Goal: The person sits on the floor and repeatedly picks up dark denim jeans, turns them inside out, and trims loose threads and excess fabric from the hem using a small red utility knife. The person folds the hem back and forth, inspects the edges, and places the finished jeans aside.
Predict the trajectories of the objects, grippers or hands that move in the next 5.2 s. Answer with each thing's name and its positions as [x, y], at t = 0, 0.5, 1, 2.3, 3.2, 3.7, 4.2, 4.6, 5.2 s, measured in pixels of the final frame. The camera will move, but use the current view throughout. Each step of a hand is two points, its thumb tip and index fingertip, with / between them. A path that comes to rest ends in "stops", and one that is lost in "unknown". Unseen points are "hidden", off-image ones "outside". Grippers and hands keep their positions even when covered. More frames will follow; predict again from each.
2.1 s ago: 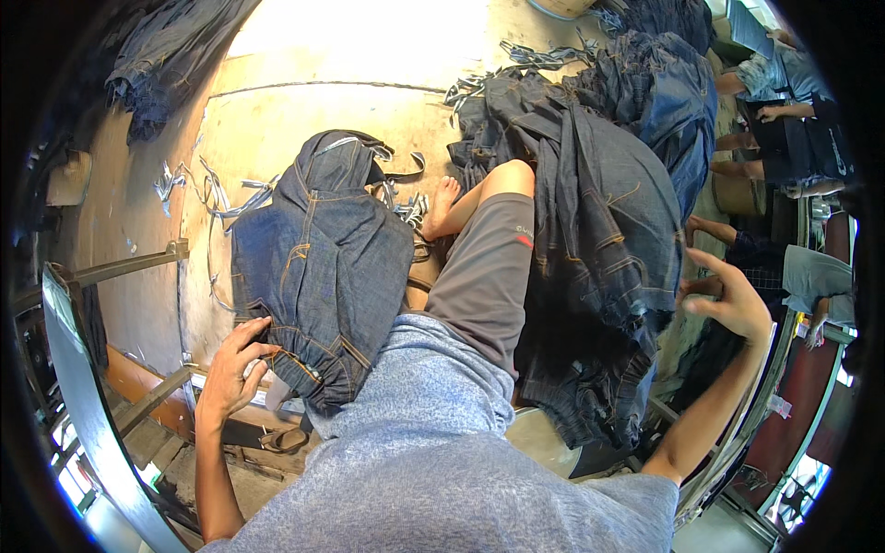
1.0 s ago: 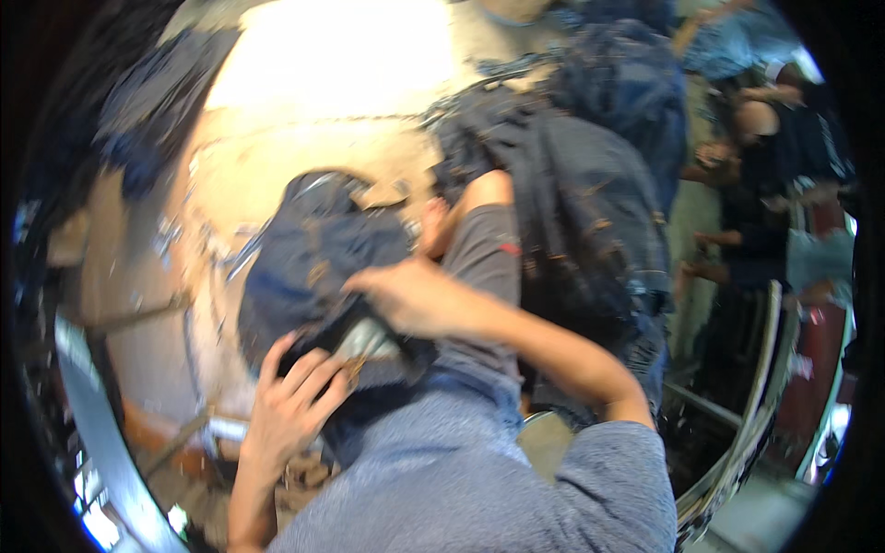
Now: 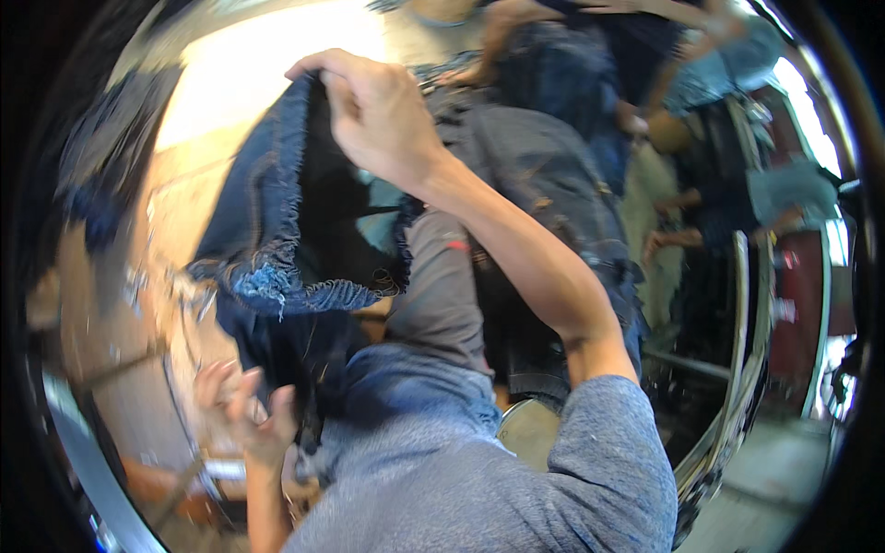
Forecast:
dark denim jeans with frayed elastic waistband: [290, 214] [609, 144] [460, 202] stops
dark denim jeans with orange stitching: hidden [280, 309] [269, 328] [263, 319] [232, 311] [223, 335] [232, 324] stops
black padded board with tan back: hidden hidden hidden [364, 491] [371, 466] hidden hidden hidden hidden
left hand: [285, 388]/[248, 368] [242, 380]/[265, 372] [202, 385]/[210, 367] [345, 461]/[353, 459] [346, 436]/[355, 454] [339, 464]/[332, 473] [336, 464]/[333, 471] [337, 452]/[325, 467] [362, 458]/[353, 466]
right hand: [337, 99]/[304, 83] [710, 189]/[707, 155] [609, 244]/[600, 211] [331, 283]/[261, 306] [295, 261]/[260, 275] [276, 302]/[235, 321] [291, 292]/[241, 308] [294, 294]/[243, 313] [305, 306]/[249, 316]

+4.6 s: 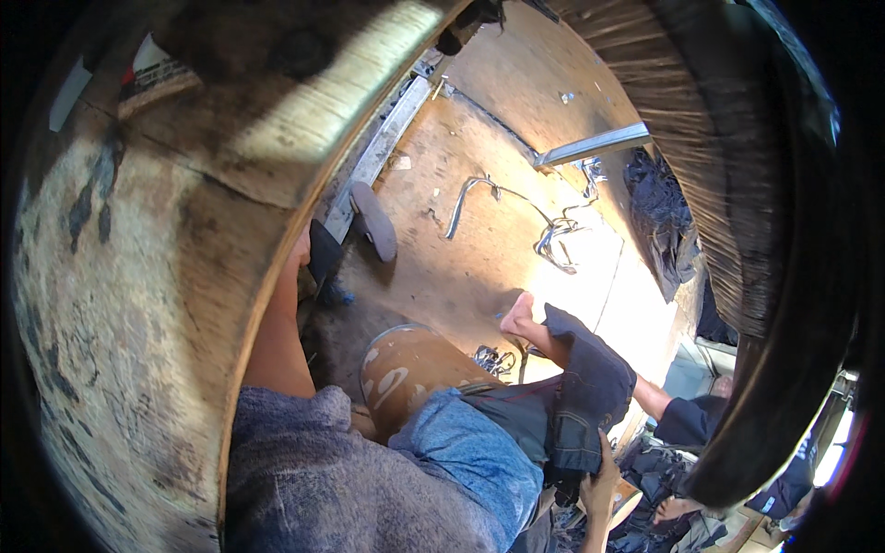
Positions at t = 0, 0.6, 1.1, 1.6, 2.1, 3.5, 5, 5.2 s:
dark denim jeans with orange stitching: [590, 390] [586, 395] [578, 398] [601, 421] [627, 446] [549, 364] [554, 374] [563, 402]
black padded board with tan back: hidden hidden [366, 235] [578, 418] [581, 460] [575, 532] outside hidden
left hand: [308, 235]/[302, 206] [298, 279]/[291, 253] [421, 235]/[431, 212] [571, 441]/[581, 469] [595, 473]/[645, 442] [607, 355]/[591, 350] [593, 368]/[584, 363] [586, 390]/[580, 387]
right hand: [591, 475]/[603, 432] [579, 473]/[596, 430] [569, 472]/[588, 435] [652, 450]/[612, 426] [583, 505]/[578, 495] outside outside outside

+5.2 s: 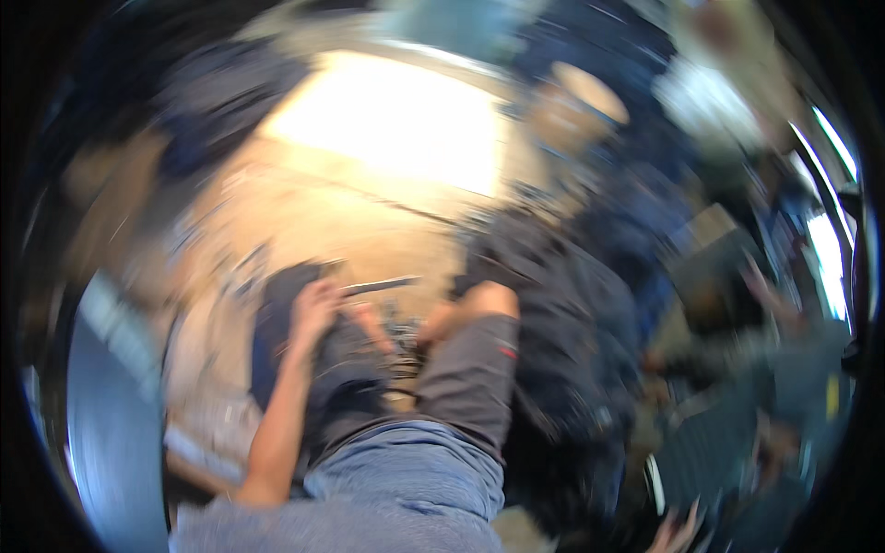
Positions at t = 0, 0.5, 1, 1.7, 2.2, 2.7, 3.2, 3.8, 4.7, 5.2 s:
dark denim jeans with orange stitching: [332, 353] [303, 365] [303, 365] [303, 365] [303, 365] [311, 343] [298, 340] [295, 350] [561, 149] [568, 306]
dark denim jeans with back pockets: hidden hidden hidden hidden hidden hidden hidden hidden [316, 341] [268, 308]
wrinkled black padded board with white end: [705, 442] [594, 226] [63, 201] [133, 530] [130, 498] stops
left hand: [335, 287]/[338, 286] [374, 279]/[367, 280] [364, 266]/[357, 269] [369, 280]/[364, 274] [292, 413]/[268, 394] [293, 371]/[281, 367] [326, 410]/[310, 350] [394, 444]/[387, 429] [325, 408]/[310, 369] [244, 311]/[252, 311]
right hand: [684, 480]/[690, 468] [505, 208]/[491, 198] [307, 16]/[279, 36] [50, 411]/[41, 365] [140, 344]/[135, 289] [341, 353]/[339, 352] [355, 339]/[345, 342] [328, 410]/[302, 379] [669, 102]/[671, 93] [622, 373]/[621, 348]

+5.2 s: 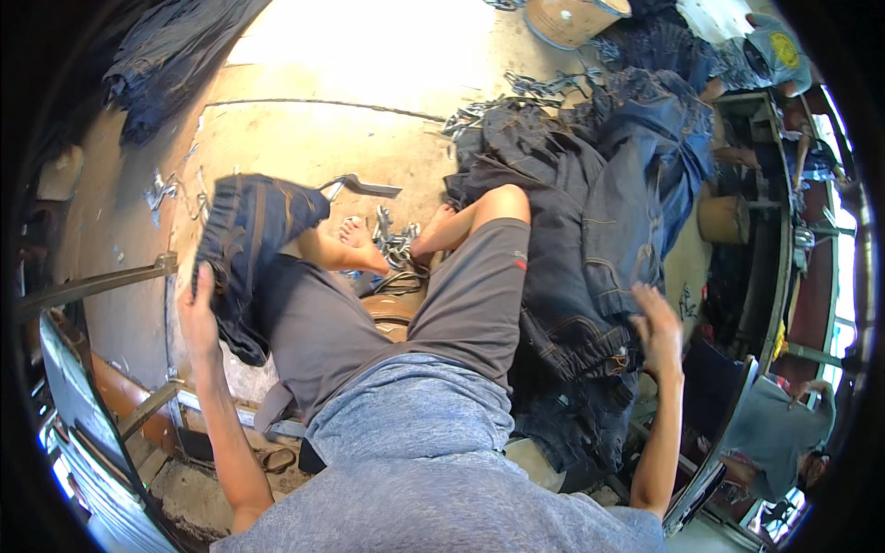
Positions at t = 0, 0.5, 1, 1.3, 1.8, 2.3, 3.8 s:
dark denim jeans with back pockets: [252, 242] [177, 214] [325, 264] [391, 151] [637, 220] [584, 260] [584, 260]
left hand: [206, 263]/[219, 259] [108, 208]/[129, 196] [362, 336]/[330, 286] [321, 307]/[294, 285] [338, 302]/[322, 282] [335, 304]/[321, 290] [330, 305]/[317, 297]
right hand: [650, 310]/[651, 280] [617, 245]/[613, 227] [383, 249]/[379, 245] [466, 92]/[453, 88] [735, 320]/[731, 305] [680, 357]/[674, 371] [598, 301]/[618, 284]

